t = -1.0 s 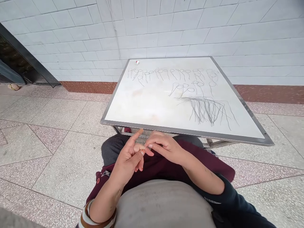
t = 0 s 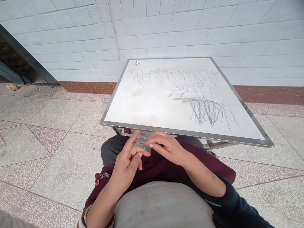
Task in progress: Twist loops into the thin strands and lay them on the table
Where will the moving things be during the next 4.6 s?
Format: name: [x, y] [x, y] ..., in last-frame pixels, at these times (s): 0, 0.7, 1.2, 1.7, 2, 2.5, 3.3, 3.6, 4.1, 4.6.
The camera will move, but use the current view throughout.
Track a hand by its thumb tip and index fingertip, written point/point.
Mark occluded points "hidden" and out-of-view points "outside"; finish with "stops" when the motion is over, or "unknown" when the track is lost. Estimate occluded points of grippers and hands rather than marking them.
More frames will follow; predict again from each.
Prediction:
thin dark wire strand: [144, 149] [143, 140] [147, 138] [151, 136] [152, 135] [152, 135] [154, 139] stops
left hand: [142, 151]/[137, 132] [125, 147]/[121, 131] [144, 140]/[145, 123] [147, 139]/[147, 121] [146, 139]/[147, 122] [149, 136]/[144, 120] [152, 135]/[146, 120] stops
right hand: [152, 145]/[145, 147] [158, 132]/[156, 136] [153, 138]/[148, 139] [155, 136]/[150, 138] [156, 136]/[151, 136] [155, 134]/[152, 135] [156, 136]/[154, 140] [155, 137]/[153, 142] [154, 137]/[153, 140] [155, 139]/[151, 141]

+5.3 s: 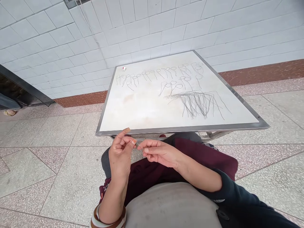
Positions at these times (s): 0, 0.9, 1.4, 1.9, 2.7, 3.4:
thin dark wire strand: [138, 146] [136, 145] [140, 146] [140, 145] [137, 147] [161, 107]
left hand: [135, 139]/[129, 130] [131, 138]/[124, 129] [137, 141]/[128, 130] [137, 141]/[130, 132] [128, 141]/[124, 134] [130, 143]/[127, 136]
right hand: [144, 151]/[140, 148] [142, 147]/[138, 148] [145, 148]/[142, 151] [147, 148]/[146, 152] [149, 151]/[149, 156] [168, 118]/[166, 121]

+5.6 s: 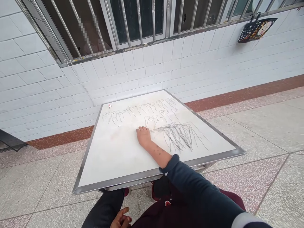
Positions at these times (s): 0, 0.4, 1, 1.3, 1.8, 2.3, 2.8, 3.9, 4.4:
thin wire strand with a loop: [148, 129] [148, 129] [148, 129] [130, 132] [103, 159] outside outside outside outside
right hand: [139, 134]/[138, 131] [143, 136]/[141, 132] [139, 139]/[138, 138] [139, 140]/[138, 138] [134, 162]/[132, 163] [140, 205]/[137, 212] [134, 222]/[133, 206] [143, 205]/[137, 203] [151, 203]/[145, 207]

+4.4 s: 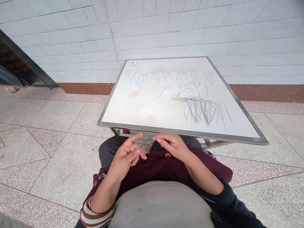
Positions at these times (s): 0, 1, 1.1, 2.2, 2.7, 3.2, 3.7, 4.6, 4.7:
thin wire strand with a loop: [147, 143] [146, 148] [146, 150] [148, 145] [152, 141] [148, 140] [145, 138] [153, 143] [152, 143]
left hand: [141, 148]/[141, 135] [144, 148]/[145, 134] [147, 151]/[147, 135] [145, 148]/[148, 133] [149, 145]/[150, 130] [137, 143]/[137, 128] [129, 138]/[127, 122] [150, 141]/[147, 126] [150, 142]/[146, 126]
right hand: [158, 140]/[153, 141] [154, 147]/[148, 149] [154, 149]/[148, 152] [156, 144]/[151, 145] [158, 142]/[153, 140] [160, 140]/[154, 138] [163, 138]/[157, 136] [156, 144]/[154, 146] [154, 145]/[153, 147]

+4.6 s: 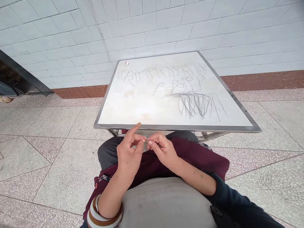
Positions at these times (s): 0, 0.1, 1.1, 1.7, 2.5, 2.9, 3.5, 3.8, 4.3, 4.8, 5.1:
thin wire strand with a loop: [147, 141] [146, 141] [143, 140] [139, 142] [130, 140] [131, 141] [131, 141] [130, 141] [132, 142] [136, 139] [149, 135]
left hand: [144, 139]/[140, 125] [144, 140]/[139, 125] [141, 138]/[136, 124] [134, 138]/[132, 125] [114, 134]/[109, 123] [126, 135]/[121, 125] [122, 134]/[118, 125] [121, 133]/[117, 125] [122, 135]/[118, 125] [129, 136]/[125, 124] [120, 136]/[117, 127]
right hand: [150, 142]/[149, 144] [149, 143]/[148, 145] [146, 143]/[141, 143] [145, 146]/[142, 150] [149, 143]/[145, 142] [139, 146]/[135, 147] [141, 148]/[137, 148] [141, 149]/[138, 149] [140, 151]/[139, 150] [140, 140]/[138, 143] [149, 134]/[148, 136]

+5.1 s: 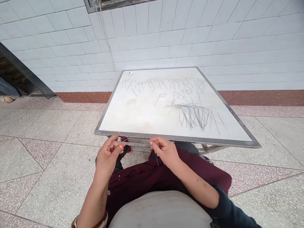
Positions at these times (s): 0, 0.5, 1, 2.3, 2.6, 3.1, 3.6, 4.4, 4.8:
thin wire strand with a loop: [151, 144] [178, 115] [176, 107] hidden hidden hidden hidden hidden hidden
thin wire strand with a loop: [160, 97] [160, 97] [160, 97] [160, 97] [155, 97] [152, 102] [147, 113] [120, 135] [137, 144]
left hand: [123, 144]/[120, 134] [128, 149]/[124, 141] [134, 152]/[131, 146] [132, 156]/[131, 154] [133, 155]/[132, 154] [133, 155]/[131, 153] [133, 150]/[132, 146] [131, 141]/[127, 135] [137, 145]/[134, 139]
right hand: [151, 143]/[150, 145] [179, 120]/[177, 121] [180, 112]/[178, 114] [150, 103]/[150, 102] [149, 111]/[147, 110] [150, 111]/[151, 110] [151, 121]/[150, 122] [138, 147]/[137, 149] [141, 145]/[139, 144]

